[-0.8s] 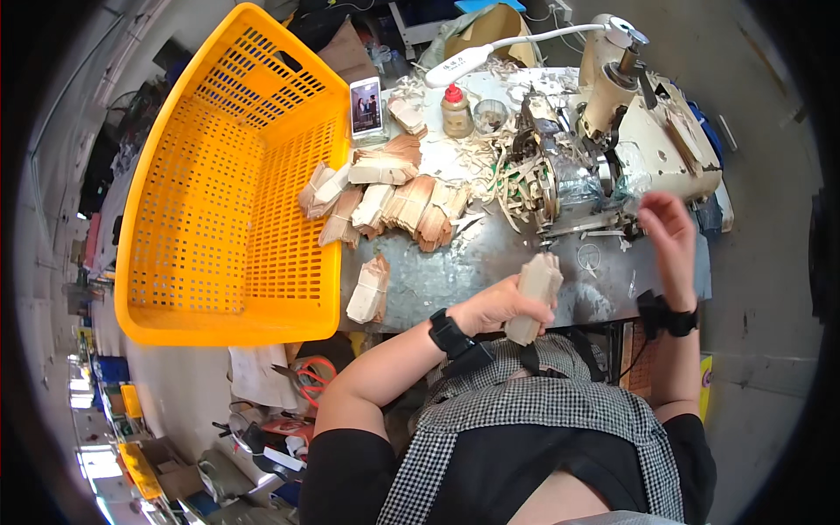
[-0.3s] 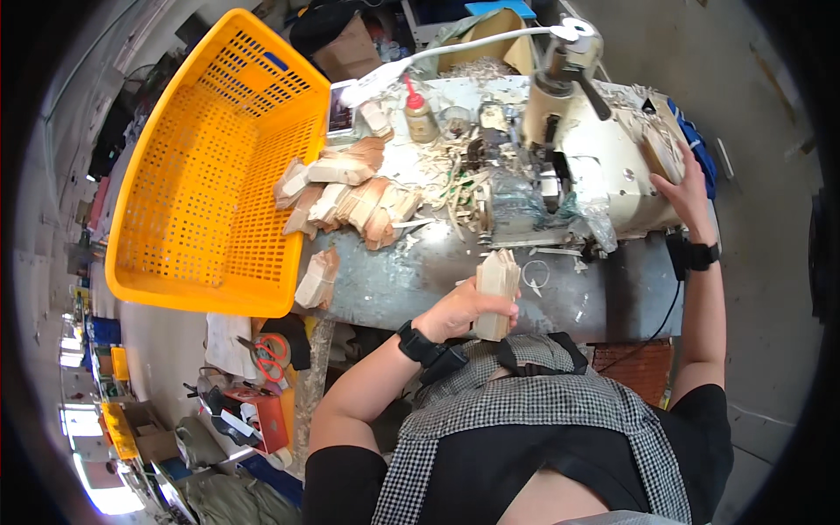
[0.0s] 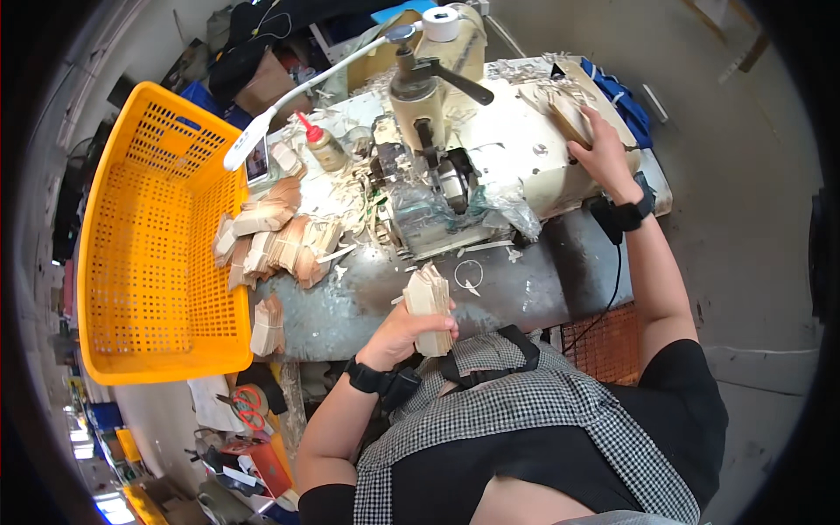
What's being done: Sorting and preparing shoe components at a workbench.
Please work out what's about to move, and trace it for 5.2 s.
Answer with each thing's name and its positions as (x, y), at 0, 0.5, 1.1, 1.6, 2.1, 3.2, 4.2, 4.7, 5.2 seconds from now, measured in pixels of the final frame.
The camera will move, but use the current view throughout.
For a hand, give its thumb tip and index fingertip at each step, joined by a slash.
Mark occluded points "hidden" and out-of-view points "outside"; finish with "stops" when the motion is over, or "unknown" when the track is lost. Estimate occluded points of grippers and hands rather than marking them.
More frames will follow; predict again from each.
stack of pale beige shoe pieces: (429, 310) (425, 299) (421, 284) (398, 317) (403, 323) (374, 308) (370, 317) (318, 291) (353, 299)
small stack of tan shoe pieces: (570, 121) (567, 136) (450, 271) (398, 306) (399, 312) (372, 307) (374, 320) (328, 292) (348, 301)
white elastic loop: (469, 274) (469, 274) (474, 272) (477, 270) (426, 294) (410, 274) (386, 290) (374, 299) (382, 277)
left hand: (452, 322)/(450, 306) (447, 313)/(449, 295) (446, 290)/(456, 264) (403, 336)/(401, 282) (401, 344)/(385, 305) (370, 324)/(376, 293) (360, 335)/(376, 308) (316, 305)/(331, 293) (326, 312)/(353, 299)
right hand: (574, 144)/(582, 109) (587, 166)/(581, 129) (459, 311)/(444, 269) (487, 269)/(493, 259) (433, 289)/(426, 283) (400, 256)/(392, 260) (387, 251)/(360, 267) (402, 317)/(388, 293) (389, 300)/(349, 264)

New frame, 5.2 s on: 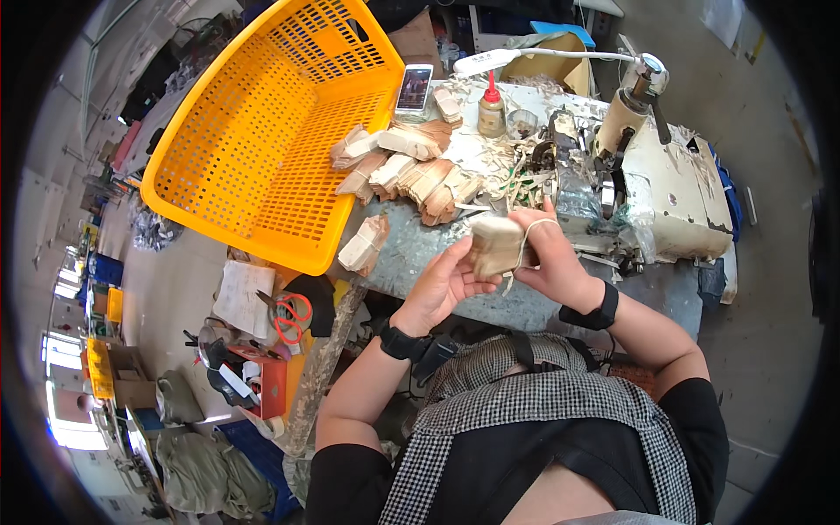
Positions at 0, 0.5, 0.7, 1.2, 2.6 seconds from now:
stack of pale beige shoe pieces: (495, 247) (510, 206) (499, 215) (501, 236) (489, 263)
small stack of tan shoe pieces: (500, 244) (513, 192) (501, 202) (489, 229) (497, 254)
white elastic loop: (524, 240) (518, 227) (508, 238) (495, 261) (500, 272)
left hand: (468, 246)/(491, 248) (517, 299)/(523, 252) (520, 309)/(528, 272) (479, 302)/(476, 298) (484, 255)/(470, 242)
right hand: (521, 264)/(512, 213) (512, 236)/(506, 210) (506, 246)/(498, 222) (495, 267)/(488, 236) (497, 298)/(494, 261)

